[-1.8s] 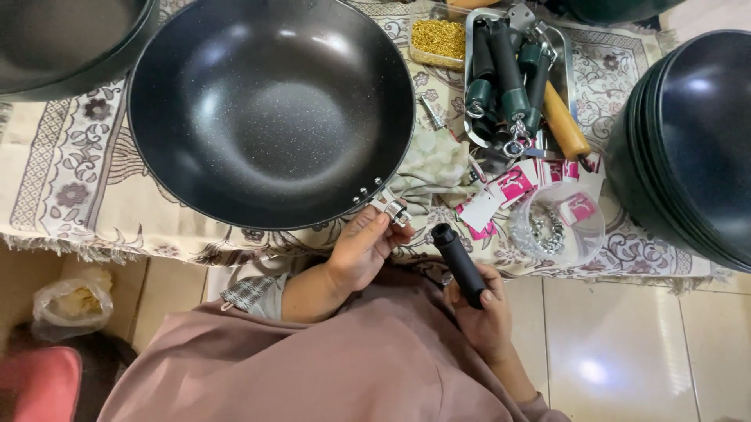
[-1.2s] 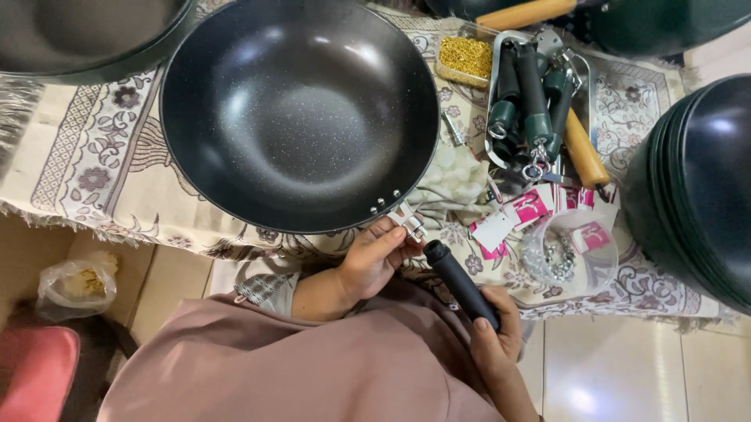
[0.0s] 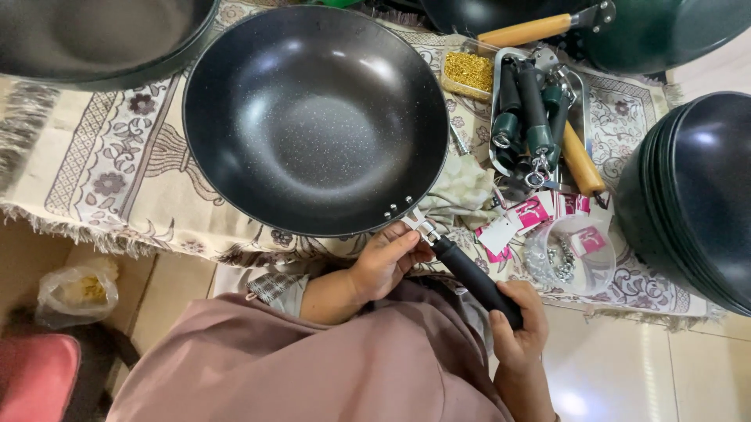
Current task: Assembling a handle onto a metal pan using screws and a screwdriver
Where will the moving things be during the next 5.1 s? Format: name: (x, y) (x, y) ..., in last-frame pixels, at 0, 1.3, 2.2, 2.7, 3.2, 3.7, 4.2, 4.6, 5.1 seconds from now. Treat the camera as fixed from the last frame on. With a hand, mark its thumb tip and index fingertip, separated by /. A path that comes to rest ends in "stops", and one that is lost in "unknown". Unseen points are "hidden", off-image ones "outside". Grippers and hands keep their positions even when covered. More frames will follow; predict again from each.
black handle grip: (478, 282) (457, 277) (464, 281) (468, 283) (473, 280) (478, 279) (479, 281) (470, 276) (468, 273)
right hand: (495, 316)/(501, 287) (446, 297)/(468, 278) (458, 298)/(479, 279) (464, 294)/(483, 277) (472, 296)/(489, 274) (477, 296)/(497, 275) (482, 296)/(504, 282) (476, 296)/(492, 281) (476, 301)/(507, 298)

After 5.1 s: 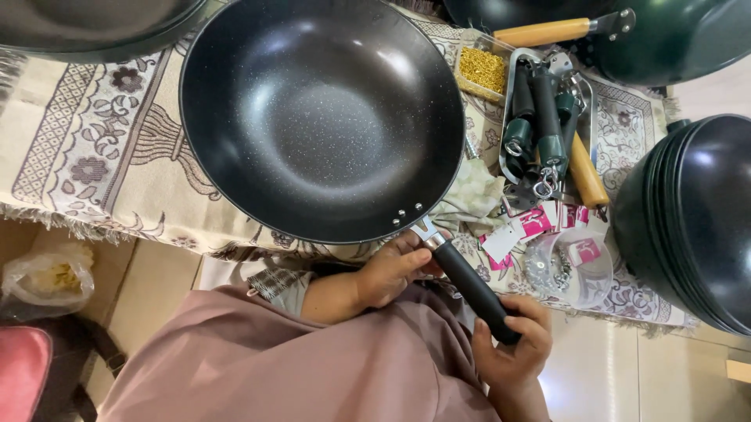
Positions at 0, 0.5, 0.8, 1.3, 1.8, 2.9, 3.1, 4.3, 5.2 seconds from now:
black speckled wok: (322, 118) (322, 109) (326, 115) (326, 116) (317, 129) (361, 127) (361, 131) (335, 117) (317, 111)
black handle grip: (475, 291) (461, 288) (464, 292) (454, 287) (467, 278) (503, 293) (504, 297) (495, 288) (478, 283)
left hand: (425, 257)/(441, 242) (427, 268)/(444, 247) (416, 319)/(409, 315) (401, 251)/(417, 224) (405, 257)/(422, 234) (494, 297)/(524, 280) (495, 298)/(523, 283) (495, 292)/(518, 280) (481, 291)/(504, 279)
right hand: (482, 320)/(517, 322) (468, 323)/(495, 319) (470, 326)/(513, 331) (459, 329)/(496, 325) (476, 314)/(518, 309) (503, 327)/(543, 303) (550, 318)/(581, 306) (531, 164)/(552, 132) (555, 159)/(570, 131)

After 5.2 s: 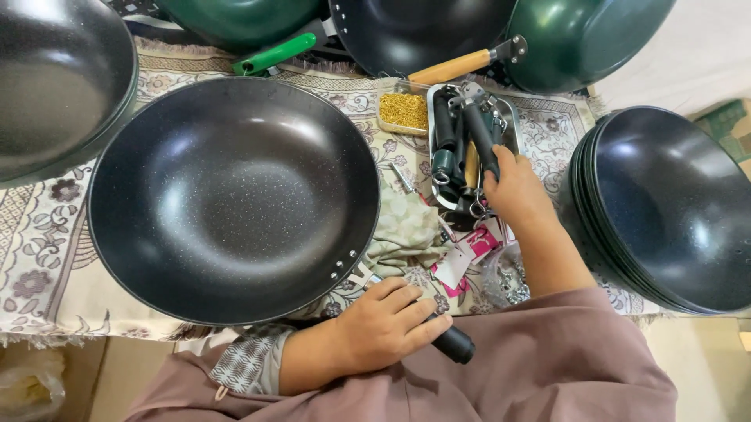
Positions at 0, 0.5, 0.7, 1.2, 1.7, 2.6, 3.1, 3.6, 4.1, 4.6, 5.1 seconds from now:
black speckled wok: (235, 200) (235, 202) (235, 201) (239, 201) (241, 195) (276, 189) (274, 185) (265, 194) (259, 199) (248, 203) (232, 208)
black handle grip: (425, 322) (425, 324) (425, 325) (425, 322) (429, 320) (436, 317) (442, 318) (441, 315) (441, 317) (440, 320) (436, 321)
black handle with green cap and ring: (482, 142) (468, 142) (470, 144) (470, 144) (470, 144) (470, 144) (470, 144) (467, 141) (516, 153) (517, 162) (520, 164)
pale green rag: (405, 231) (405, 231) (405, 231) (392, 245) (404, 250) stops
left hand: (429, 329)/(447, 313) (430, 331)/(446, 315) (428, 330)/(448, 315) (430, 328)/(448, 311) (433, 325)/(449, 310) (435, 328)/(455, 308) (442, 327)/(461, 309) (443, 318)/(459, 303) (444, 322)/(461, 307) (442, 325)/(459, 310) (440, 326)/(454, 311)
right hand: (492, 177)/(498, 149) (471, 188)/(479, 157) (425, 241)/(415, 206) (402, 279)/(387, 256) (509, 209)/(503, 191) (519, 221)/(521, 200) (499, 203)/(499, 179) (474, 180)/(474, 149) (519, 190)/(525, 156) (501, 197)/(518, 170) (482, 167)/(496, 170)

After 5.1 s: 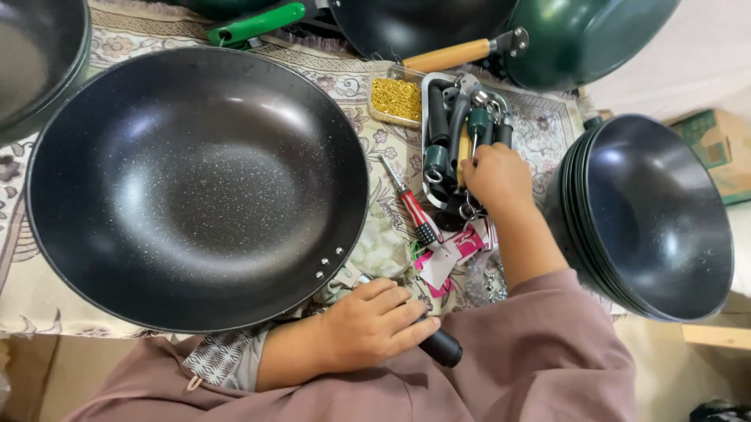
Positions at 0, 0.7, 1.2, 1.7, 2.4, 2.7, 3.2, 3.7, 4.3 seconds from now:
black speckled wok: (197, 189) (196, 193) (194, 192) (199, 202) (222, 212) (236, 207) (240, 201) (241, 206) (234, 209)
black handle grip: (414, 325) (411, 328) (412, 332) (420, 343) (421, 341) (426, 336) (422, 323) (418, 323) (417, 330)
green end cap with eye bolt: (478, 122) (494, 113) (631, 136) (525, 266) (442, 270) (442, 284) (529, 393) (505, 390) (468, 365)
left hand: (418, 330)/(434, 316) (416, 332)/(432, 317) (419, 336)/(437, 321) (434, 347)/(445, 333) (433, 354)/(448, 329) (437, 348)/(450, 325) (424, 332)/(442, 314) (421, 336)/(442, 315) (429, 335)/(444, 322)
right hand: (467, 164)/(481, 168) (492, 149)/(498, 158) (570, 180)/(569, 175) (520, 270)/(484, 284) (437, 280)/(453, 262) (429, 289)/(454, 273) (517, 407)/(531, 375) (493, 399)/(509, 368) (458, 367)/(476, 344)

